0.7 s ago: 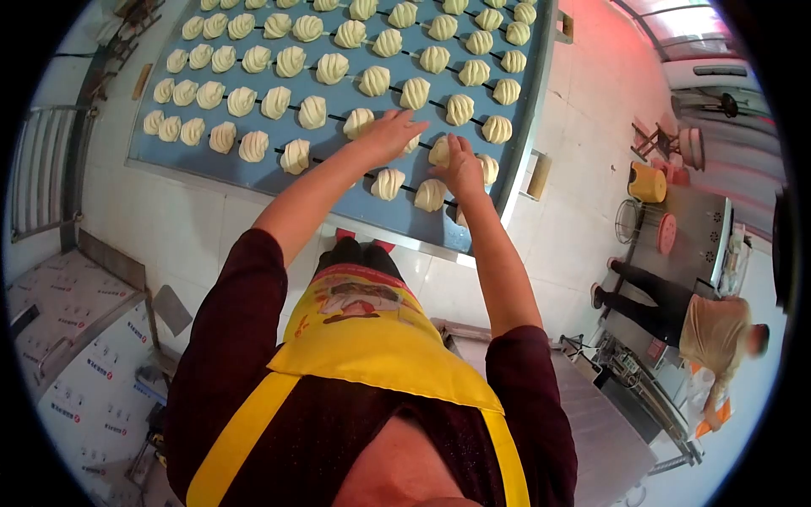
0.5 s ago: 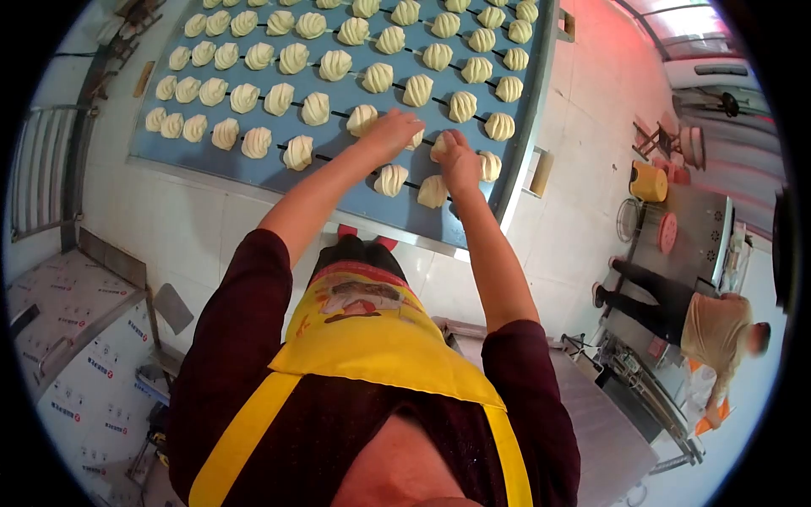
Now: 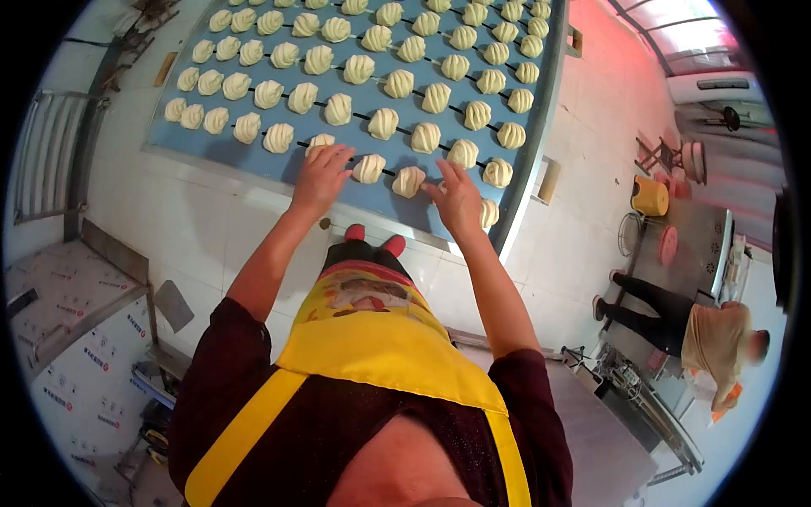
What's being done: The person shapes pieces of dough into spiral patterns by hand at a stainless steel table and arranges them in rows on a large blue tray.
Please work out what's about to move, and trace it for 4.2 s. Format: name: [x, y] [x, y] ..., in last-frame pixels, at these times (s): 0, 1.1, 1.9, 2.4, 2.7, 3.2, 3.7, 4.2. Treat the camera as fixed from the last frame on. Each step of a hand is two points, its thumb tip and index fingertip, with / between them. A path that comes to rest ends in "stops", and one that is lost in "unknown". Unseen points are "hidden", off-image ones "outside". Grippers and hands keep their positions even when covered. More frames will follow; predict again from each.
left hand: [348, 173]/[353, 149] [258, 131]/[261, 112] [245, 105]/[248, 78] [263, 101]/[272, 81] [239, 106]/[241, 78] [244, 142]/[254, 116] unknown
right hand: [426, 189]/[438, 163] [330, 121]/[335, 93] [291, 110]/[298, 80] [292, 112]/[298, 82] [273, 112]/[279, 76] [267, 151]/[264, 122] [234, 159]/[244, 124] [331, 297]/[349, 279]

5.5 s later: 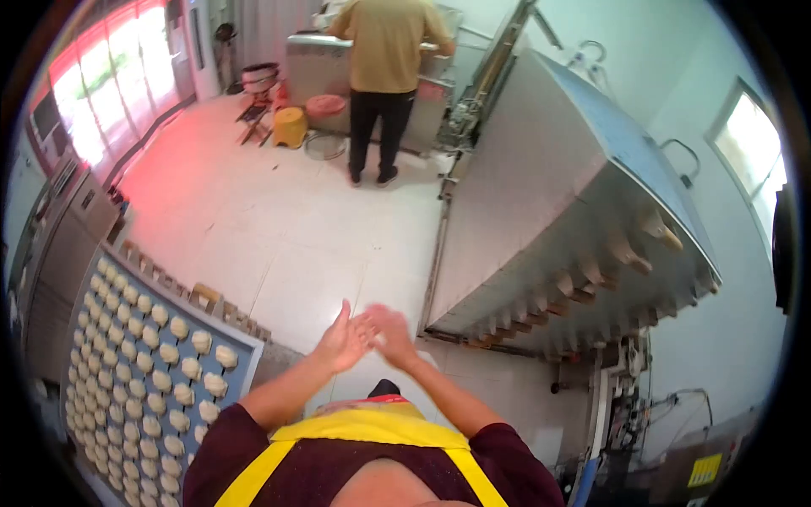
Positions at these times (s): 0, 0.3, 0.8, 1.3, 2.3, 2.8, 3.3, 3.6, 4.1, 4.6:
left hand: [352, 301]/[377, 300] [349, 303]/[339, 288] [291, 347]/[272, 327] [284, 371]/[255, 347] [285, 358]/[261, 328] [282, 343]/[257, 315] [267, 344]/[260, 323] [264, 344]/[258, 325] [273, 347]/[259, 323] [321, 316]/[320, 304]
right hand: [369, 340]/[371, 315] [426, 340]/[425, 336] [414, 339]/[416, 329] [387, 337]/[389, 326] [400, 347]/[403, 338] [409, 343]/[407, 336] [394, 345]/[394, 337] [359, 336]/[359, 328] [386, 333]/[390, 328] [409, 299]/[411, 294]

